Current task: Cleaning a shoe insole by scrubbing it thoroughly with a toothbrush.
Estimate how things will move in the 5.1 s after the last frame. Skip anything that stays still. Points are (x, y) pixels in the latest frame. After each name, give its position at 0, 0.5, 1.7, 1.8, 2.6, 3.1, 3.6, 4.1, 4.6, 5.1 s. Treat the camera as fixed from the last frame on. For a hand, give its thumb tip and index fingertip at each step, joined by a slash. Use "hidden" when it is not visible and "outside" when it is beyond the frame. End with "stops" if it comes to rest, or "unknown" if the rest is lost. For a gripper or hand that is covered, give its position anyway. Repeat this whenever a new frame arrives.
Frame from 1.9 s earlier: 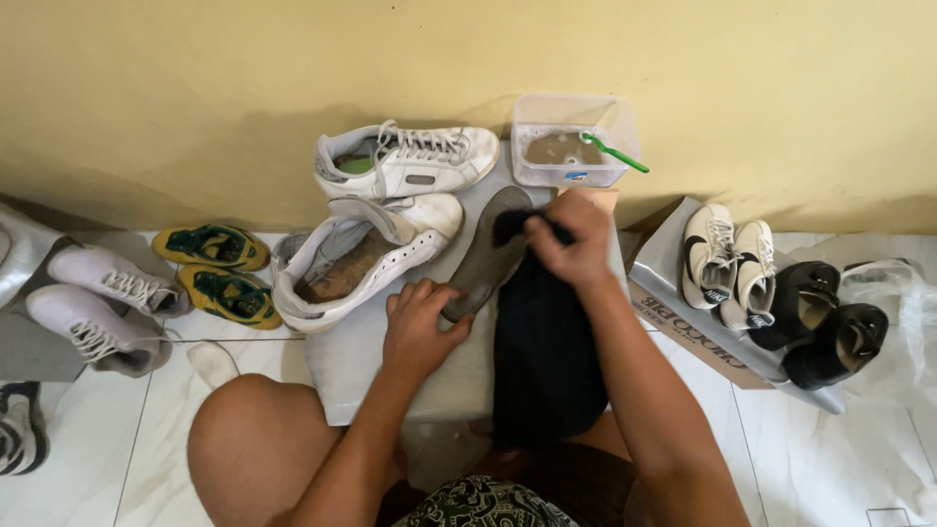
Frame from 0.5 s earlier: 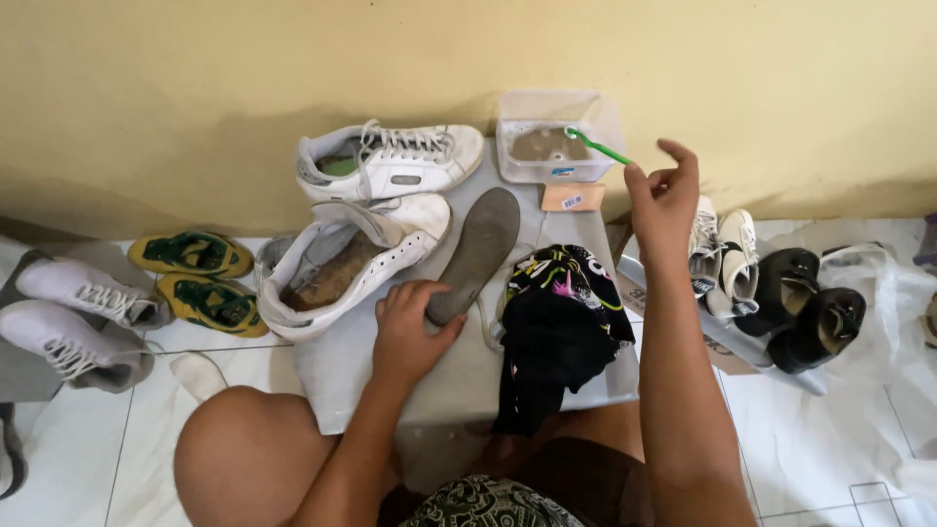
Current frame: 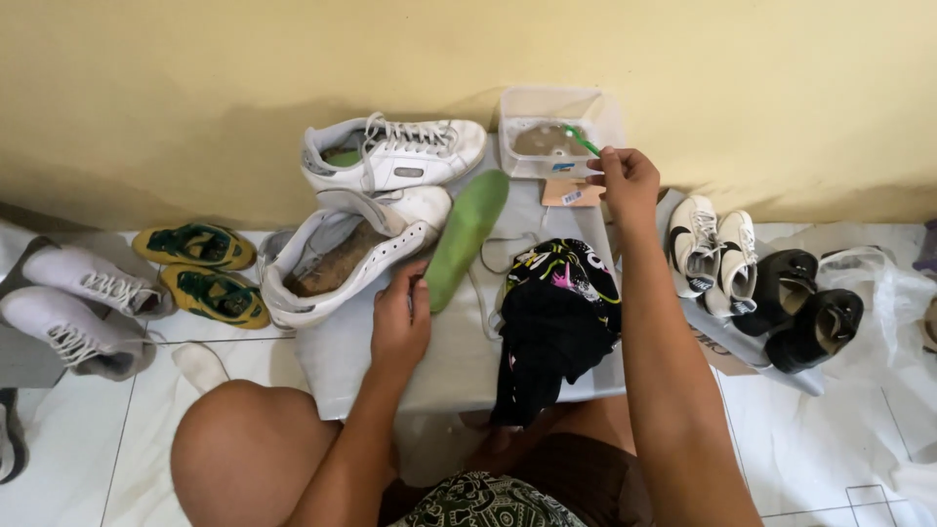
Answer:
green and gray insole: (463, 242) (462, 251) (469, 261) stops
green toothbrush: (591, 148) (562, 171) (581, 165) (571, 175) (612, 192) (553, 237) (552, 222) (546, 225) (543, 224) (540, 218)
left hand: (422, 288)/(425, 269) (431, 298)/(433, 271) (428, 306)/(436, 289) (432, 306)/(436, 287) (442, 300)/(439, 286) stops
right hand: (609, 151)/(604, 158) (577, 213)/(579, 210) (598, 219)/(596, 215) (602, 223)/(596, 218) (587, 229)/(611, 224) (582, 220)/(600, 227) (591, 217)/(576, 218) (583, 217)/(570, 219) (578, 217)/(565, 217) (572, 215)/(558, 213)

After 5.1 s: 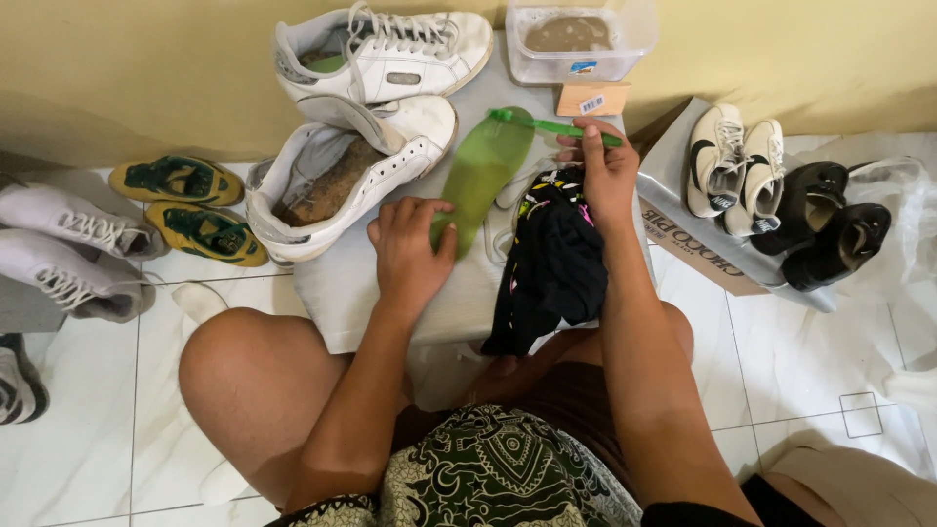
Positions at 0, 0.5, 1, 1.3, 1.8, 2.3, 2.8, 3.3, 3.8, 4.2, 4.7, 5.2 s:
green toothbrush: (558, 127) (549, 129) (561, 126) (557, 135) (551, 135) (559, 134) (565, 136) (564, 133) (570, 133) (577, 133) stops
right hand: (594, 126)/(577, 123) (586, 129)/(569, 122) (600, 125)/(580, 122) (598, 128)/(580, 128) (587, 129)/(572, 128) (598, 127)/(582, 126) (607, 126)/(592, 128) (607, 124)/(591, 128) (615, 125)/(599, 127) (622, 126)/(606, 129) (628, 126)/(609, 129) (633, 127)/(612, 130)

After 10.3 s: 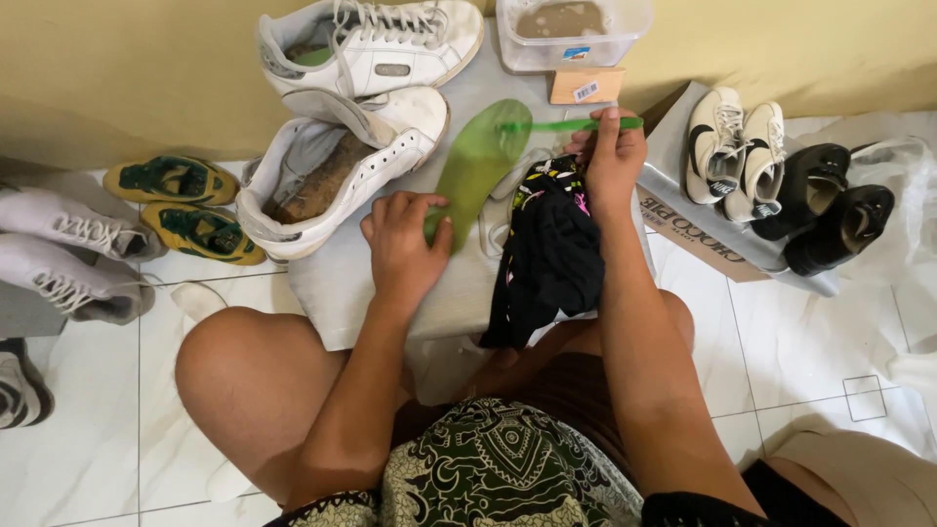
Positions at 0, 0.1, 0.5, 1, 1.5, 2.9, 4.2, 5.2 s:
green toothbrush: (571, 126) (567, 125) (563, 121) (546, 120) (538, 126) (565, 123) (564, 114) (585, 117)
right hand: (618, 112)/(598, 119) (613, 112)/(594, 119) (607, 113)/(591, 117) (584, 114)/(568, 114) (575, 117)/(560, 118) (612, 113)/(593, 117) (607, 111)/(590, 109) (635, 114)/(615, 114)

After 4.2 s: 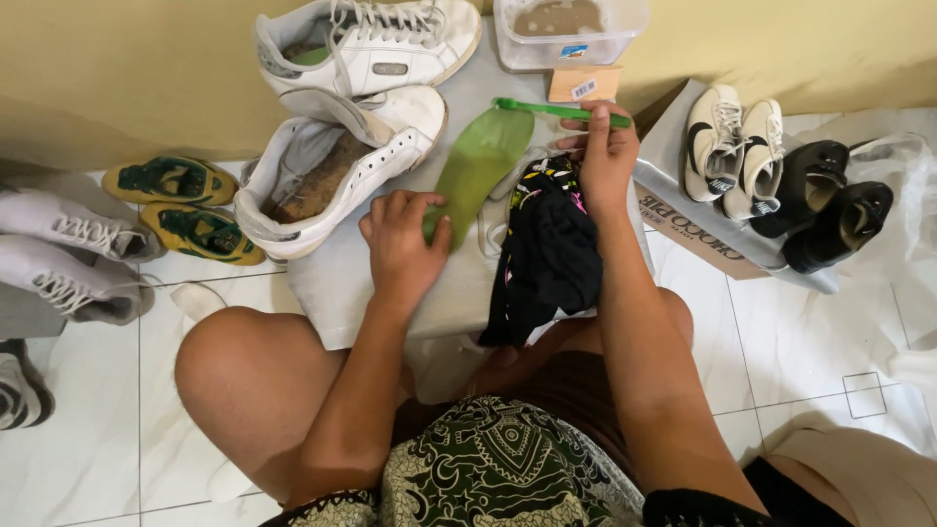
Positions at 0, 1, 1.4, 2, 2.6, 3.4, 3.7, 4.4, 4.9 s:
green toothbrush: (564, 111) (585, 115) (589, 120) (602, 122) (624, 83) (599, 4) (624, 16) (573, 126) (564, 138)
right hand: (607, 108)/(589, 107) (635, 112)/(614, 111) (643, 114)/(619, 115) (662, 121)/(637, 119) (680, 94)/(666, 93) outside/(621, 4) (645, 31)/(641, 26) (631, 114)/(599, 116) (610, 116)/(582, 128)

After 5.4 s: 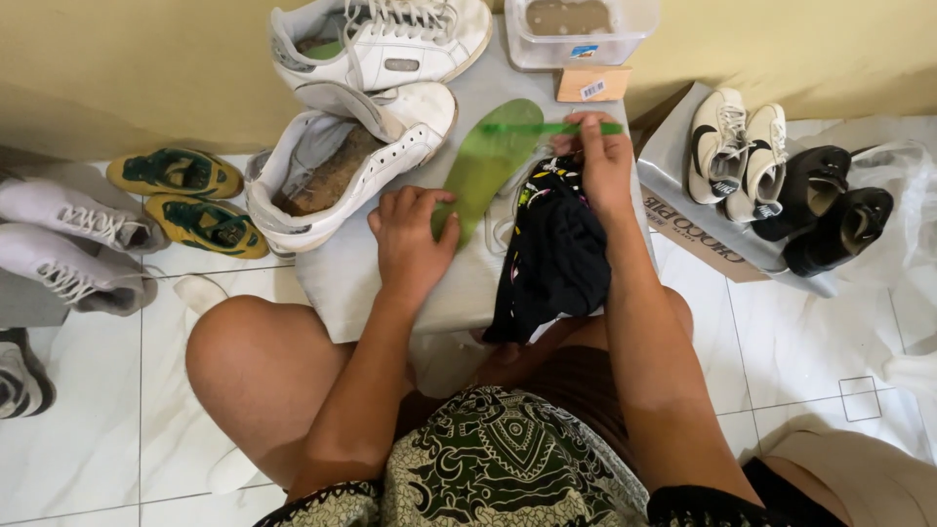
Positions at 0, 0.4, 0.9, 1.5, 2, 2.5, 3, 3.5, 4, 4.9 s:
green toothbrush: (550, 129) (538, 135) (531, 139) (531, 139) (538, 136) (556, 125) (543, 141) (561, 126) (547, 128) (546, 142)
right hand: (592, 114)/(569, 120) (576, 119)/(555, 125) (566, 125)/(546, 130) (567, 125)/(547, 130) (576, 123)/(554, 127) (599, 118)/(574, 119) (581, 121)/(558, 131) (603, 118)/(579, 119) (582, 119)/(560, 122) (586, 119)/(563, 131)

